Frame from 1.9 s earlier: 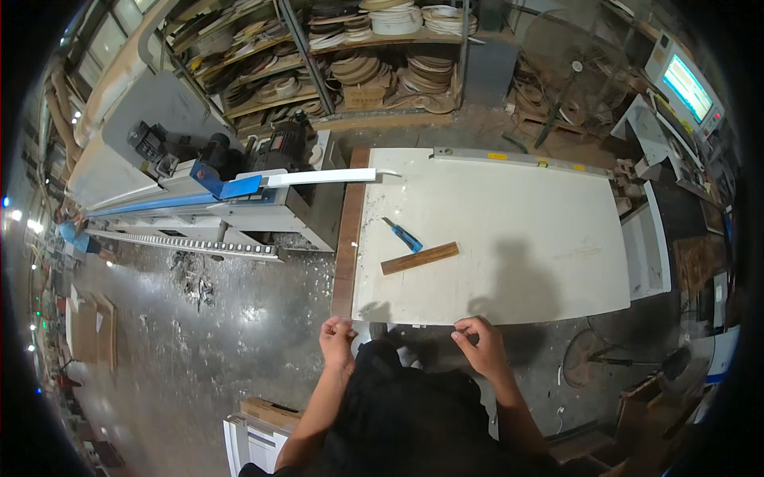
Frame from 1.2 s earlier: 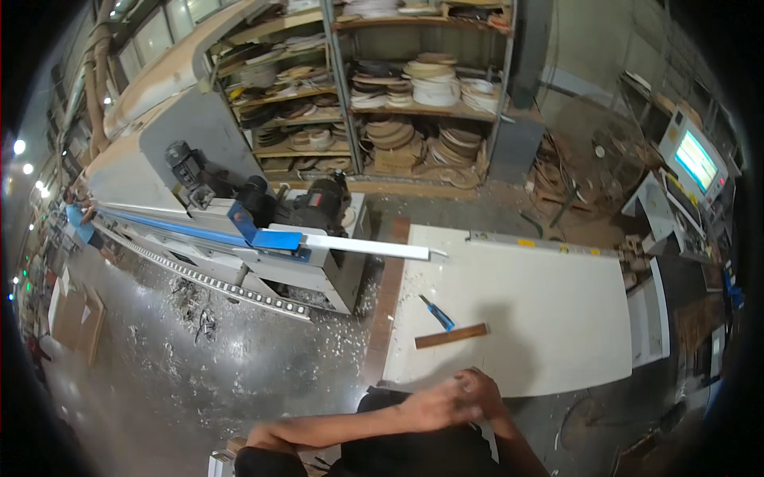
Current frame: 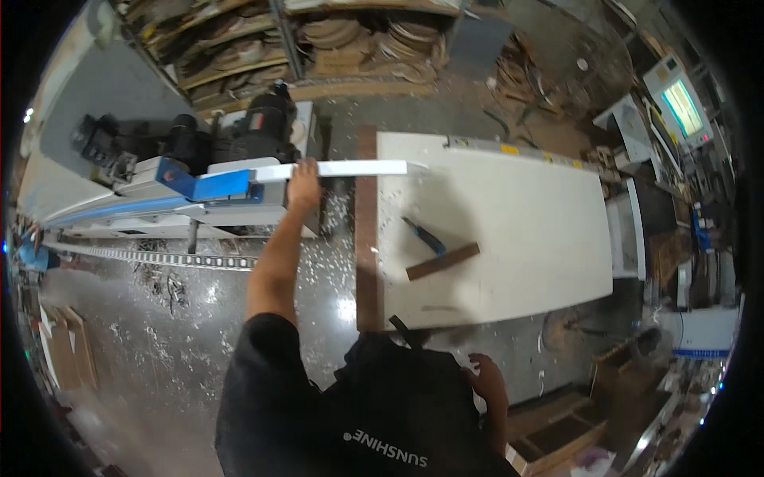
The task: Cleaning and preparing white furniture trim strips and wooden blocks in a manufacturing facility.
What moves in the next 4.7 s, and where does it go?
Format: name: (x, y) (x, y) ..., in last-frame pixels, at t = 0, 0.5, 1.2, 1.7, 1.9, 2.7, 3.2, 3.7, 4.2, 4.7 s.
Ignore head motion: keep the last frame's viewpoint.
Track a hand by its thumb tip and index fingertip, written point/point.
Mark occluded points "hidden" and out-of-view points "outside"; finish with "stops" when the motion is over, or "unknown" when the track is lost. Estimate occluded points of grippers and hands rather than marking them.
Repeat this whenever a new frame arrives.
white trim strip: (325, 169) (362, 178) (542, 298) (611, 300) (616, 300) (555, 262) (430, 311) (415, 309) (423, 305) (424, 306)
blue utility knife: (426, 237) (426, 237) (426, 237) (426, 237) (426, 237) (414, 228) (303, 319) (317, 325) (321, 307) (324, 314)
left hand: (319, 188)/(313, 160) (354, 190)/(355, 166) (470, 305)/(474, 281) (453, 306)/(449, 298) (478, 312)/(475, 308) (420, 233)/(401, 229) (301, 320)/(297, 307) (328, 325)/(321, 319) (329, 312)/(319, 305) (329, 316)/(322, 316)
right hand: (463, 371)/(472, 358) (460, 366)/(471, 355) (580, 287)/(564, 279) (641, 294)/(633, 287) (642, 294)/(634, 286) (539, 279)/(550, 256) (415, 312)/(416, 291) (399, 310)/(397, 285) (404, 311)/(398, 288) (398, 312)/(398, 289)

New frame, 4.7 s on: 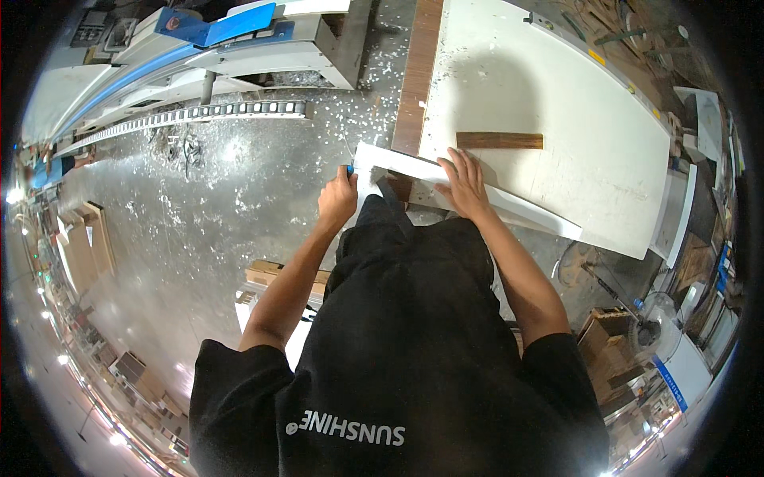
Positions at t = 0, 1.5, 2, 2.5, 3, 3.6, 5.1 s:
white trim strip: (473, 188) (477, 189) (477, 186) (528, 190) (569, 197) (593, 211) (667, 201)
blue utility knife: (350, 172) (350, 147) (348, 139) (373, 136) (506, 226) (563, 262) (571, 305)
left hand: (355, 175)/(346, 173) (361, 143)/(358, 151) (366, 126)/(361, 133) (389, 123)/(382, 130) (496, 212)/(492, 206) (543, 265)/(536, 252) (532, 285)/(555, 257)
right hand: (436, 186)/(442, 159) (438, 180)/(449, 158) (445, 182)/(457, 169) (499, 195)/(510, 171) (554, 195)/(559, 186) (590, 205)/(584, 205) (691, 187)/(677, 169)

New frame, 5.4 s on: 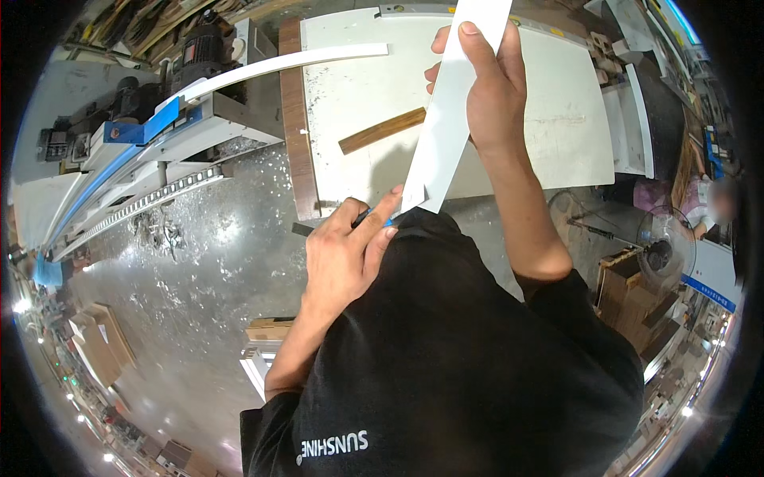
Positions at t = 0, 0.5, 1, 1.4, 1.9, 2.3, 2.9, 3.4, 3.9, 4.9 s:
white trim strip: (468, 66) (475, 61) (468, 51) (452, 36) (398, 32) (390, 23) (394, 11) (368, 11) (319, 10) (340, 74)
blue utility knife: (382, 221) (391, 195) (401, 171) (401, 150) (381, 160) (380, 136) (378, 87) (322, 19) outside (182, 84)
left hand: (391, 229)/(396, 191) (400, 205)/(407, 167) (407, 179)/(413, 140) (407, 156)/(409, 120) (387, 164)/(384, 128) (382, 149)/(380, 110) (382, 100)/(376, 60) (328, 26)/(319, 2) outside (166, 67)/(168, 69)
right hand: (466, 25)/(462, 30) (483, 26)/(470, 34) (495, 43)/(459, 54) (478, 56)/(438, 62) (424, 70)/(403, 86) (417, 61)/(402, 79) (408, 79)/(406, 79) (401, 109)/(402, 105) (409, 145)/(414, 142) (446, 181)/(451, 178)

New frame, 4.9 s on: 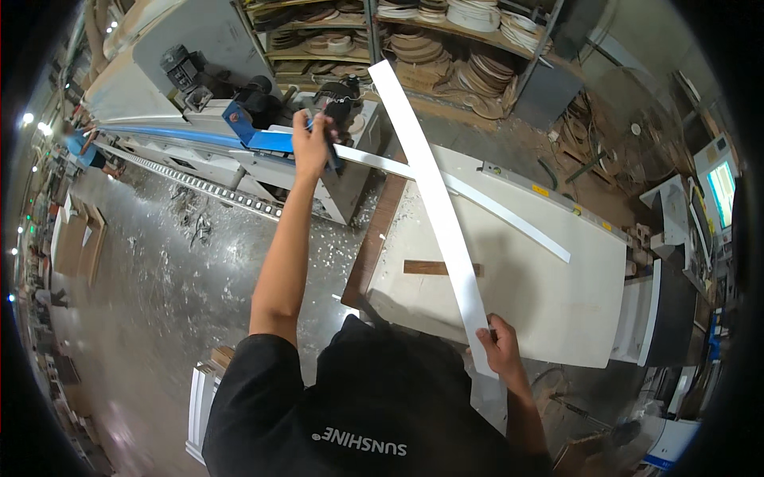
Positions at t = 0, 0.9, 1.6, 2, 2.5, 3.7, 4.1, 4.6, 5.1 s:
white trim strip: (442, 215) (440, 239) (461, 225) (462, 218) (499, 192) (430, 298) (449, 274) (428, 296) (395, 314)
blue utility knife: (322, 137) (366, 133) (435, 272) (442, 304) (438, 312) (294, 167) (374, 279) (382, 277) (391, 276)
left hand: (320, 113)/(319, 115) (360, 137)/(375, 113) (447, 275)/(473, 257) (455, 310)/(481, 294) (449, 311)/(453, 307) (302, 165)/(299, 171) (377, 246)/(381, 254) (390, 257)/(415, 261) (334, 285)/(359, 277)
right hand: (479, 328)/(481, 327) (479, 323)/(488, 323) (475, 261)/(473, 271) (473, 241)/(468, 247) (501, 201)/(497, 215) (513, 371)/(520, 365) (507, 368)/(512, 365) (489, 366)/(497, 366) (475, 372)/(484, 353)

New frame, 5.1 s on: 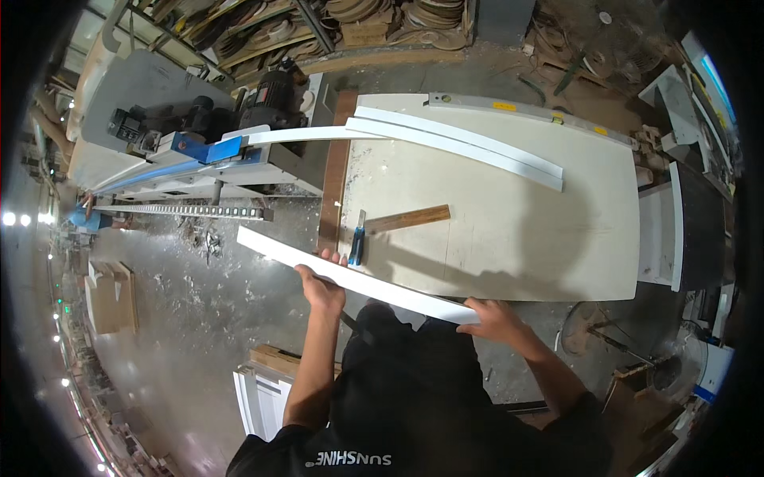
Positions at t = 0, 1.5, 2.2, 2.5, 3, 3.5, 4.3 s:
white trim strip: (356, 283) (327, 365) (339, 380) (346, 390) (348, 381) (346, 384) (343, 374)
white trim strip: (463, 135) (463, 135) (463, 135) (463, 135) (463, 135) (480, 156) (444, 186)
white trim strip: (458, 147) (502, 164) (469, 151) (472, 184) (475, 200) stops
white trim strip: (304, 134) (410, 139) (424, 136) (424, 165) (437, 188) (437, 188) hidden
left hand: (294, 267)/(318, 252) (291, 356)/(304, 355) (295, 378)/(308, 376) (302, 391)/(315, 388) (302, 377)/(314, 375) (300, 381)/(313, 379) (301, 371)/(313, 369)
right hand: (460, 331)/(468, 307) (504, 178)/(507, 162) (464, 162)/(466, 143) (474, 195)/(476, 175) (487, 164)/(495, 140) (504, 175)/(506, 158) (499, 213)/(500, 191)

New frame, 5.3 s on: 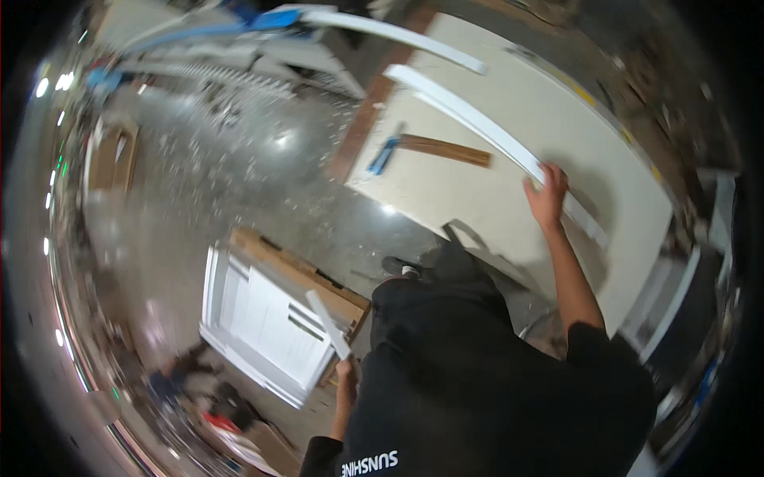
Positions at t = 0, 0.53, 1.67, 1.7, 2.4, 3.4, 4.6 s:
white trim strip: (331, 327) (334, 318) (321, 366) (320, 369) (314, 370) (327, 360) (323, 358)
white trim strip: (480, 122) (411, 129) hidden hidden hidden hidden hidden
left hand: (347, 376)/(345, 377) (389, 344)/(390, 350) (325, 361)/(335, 365) (324, 361)/(334, 365) (310, 359)/(322, 363) (333, 353)/(332, 354) (315, 381)/(310, 374)
right hand: (529, 182)/(541, 167) (364, 169)/(356, 159) (313, 228)/(312, 220) (311, 229)/(309, 221) (293, 283)/(291, 276) (340, 337)/(330, 334) (346, 326)/(336, 324)

